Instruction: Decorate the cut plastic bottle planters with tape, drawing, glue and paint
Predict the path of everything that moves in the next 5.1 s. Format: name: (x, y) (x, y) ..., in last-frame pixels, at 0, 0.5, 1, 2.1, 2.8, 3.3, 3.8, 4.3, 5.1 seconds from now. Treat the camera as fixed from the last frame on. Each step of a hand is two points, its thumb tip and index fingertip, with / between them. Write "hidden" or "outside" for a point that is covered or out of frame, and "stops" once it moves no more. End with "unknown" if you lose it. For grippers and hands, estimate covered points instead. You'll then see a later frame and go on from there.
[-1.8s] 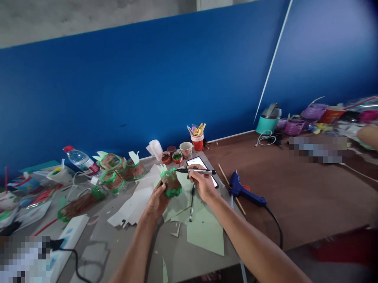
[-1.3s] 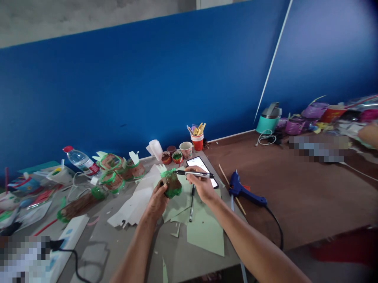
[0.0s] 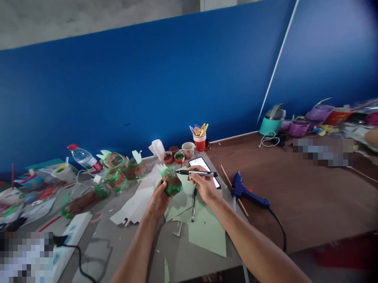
black and white marker: (197, 173) (195, 176) (195, 175) (195, 174) (196, 174) (199, 170) (196, 174) (188, 176) (185, 180)
right hand: (190, 174)/(188, 170) (187, 178)/(185, 173) (188, 176)/(186, 174) (188, 175)/(186, 174) (189, 176)/(187, 173) (192, 171)/(190, 167) (189, 172)/(186, 164) (179, 187)/(182, 168) (181, 192)/(178, 174)

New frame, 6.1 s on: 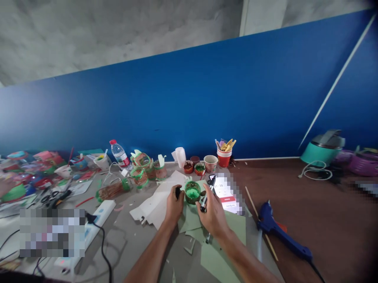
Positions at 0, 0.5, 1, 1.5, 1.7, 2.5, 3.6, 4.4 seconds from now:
black and white marker: (207, 194) (202, 211) (209, 201) (211, 205) (212, 203) (205, 202) (206, 205) (177, 182)
black marker cap: (178, 192) (172, 188) (174, 190) (171, 191) (176, 191) (179, 192) (194, 202) (169, 187)
left hand: (182, 191)/(181, 186) (173, 190)/(174, 182) (178, 188)/(177, 184) (177, 190)/(172, 184) (178, 191)/(178, 185) (180, 195)/(187, 188) (191, 202)/(196, 190) (168, 190)/(173, 183)
right hand: (199, 200)/(203, 183) (199, 218)/(196, 197) (204, 203)/(203, 187) (209, 211)/(202, 194) (212, 207)/(202, 195) (205, 202)/(197, 199) unknown

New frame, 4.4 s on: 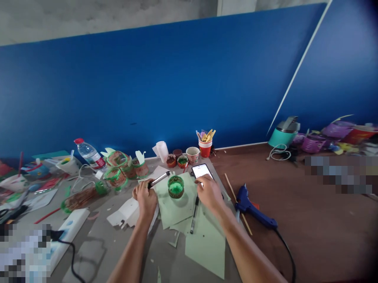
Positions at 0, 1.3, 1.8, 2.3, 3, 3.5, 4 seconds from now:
brown and green bottle planter: (175, 187) (167, 187) (166, 188) (167, 187) (158, 182) (166, 187) (168, 187)
black and white marker: (159, 179) (157, 190) stops
light green paper sheet: (177, 207) (177, 207) (177, 207) (177, 207) (174, 198) (176, 216) (173, 233)
red paintbrush: hidden hidden hidden hidden hidden (188, 155) (192, 166)
left hand: (150, 189)/(154, 180) (160, 190)/(161, 182) (165, 193)/(166, 181) (174, 192)/(171, 183) (164, 184)/(165, 179) (172, 189)/(170, 184) (174, 190)/(170, 184)
right hand: (201, 185)/(194, 183) (192, 189)/(191, 183) (185, 180)/(183, 172) (180, 177)/(181, 175) (184, 157)/(184, 160) (186, 153)/(185, 157) (190, 159)/(182, 161)

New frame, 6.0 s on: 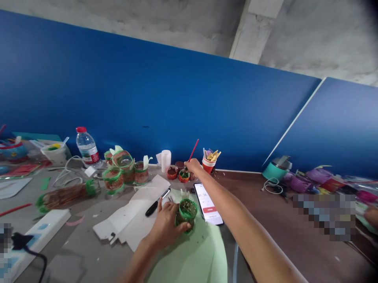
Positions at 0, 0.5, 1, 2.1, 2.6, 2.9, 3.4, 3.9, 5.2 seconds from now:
brown and green bottle planter: (187, 215) (186, 214) (184, 220) (185, 223) (185, 223) (185, 223) (185, 223) (185, 223) (185, 218)
brown and green bottle planter with paper leaves: (113, 180) (113, 180) (113, 180) (113, 180) (110, 185) (116, 177) (161, 184) (159, 181) (164, 185)
left hand: (189, 223)/(183, 211) (190, 224)/(184, 211) (186, 230)/(183, 207) (146, 193)/(147, 192) (143, 192)/(150, 194) (148, 192)/(151, 193) (153, 200)/(158, 181) (160, 191)/(163, 183) (164, 192)/(167, 186)
right hand: (184, 164)/(185, 167) (186, 161)/(188, 161) (204, 171)/(203, 172) (139, 189)/(131, 188) (110, 186)/(103, 185) (121, 174)/(106, 175) (174, 175)/(162, 170) (202, 192)/(194, 190) (191, 211)/(184, 210)

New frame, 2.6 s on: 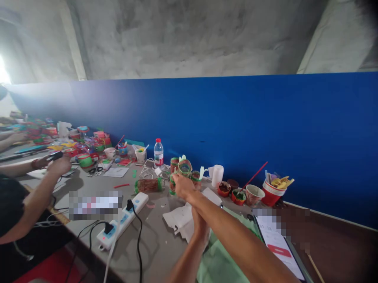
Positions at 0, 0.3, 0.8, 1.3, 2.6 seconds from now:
brown and green bottle planter with paper leaves: (175, 183) (189, 178) (222, 194) (217, 192) (220, 197)
left hand: (202, 197)/(206, 201) (206, 198)/(208, 200) (219, 206)/(219, 191) (221, 201)/(221, 195) (223, 204)/(224, 199)
right hand: (177, 184)/(172, 182) (196, 176)/(186, 174) (242, 188)/(231, 180) (268, 219)/(257, 213) (252, 237)/(242, 233)

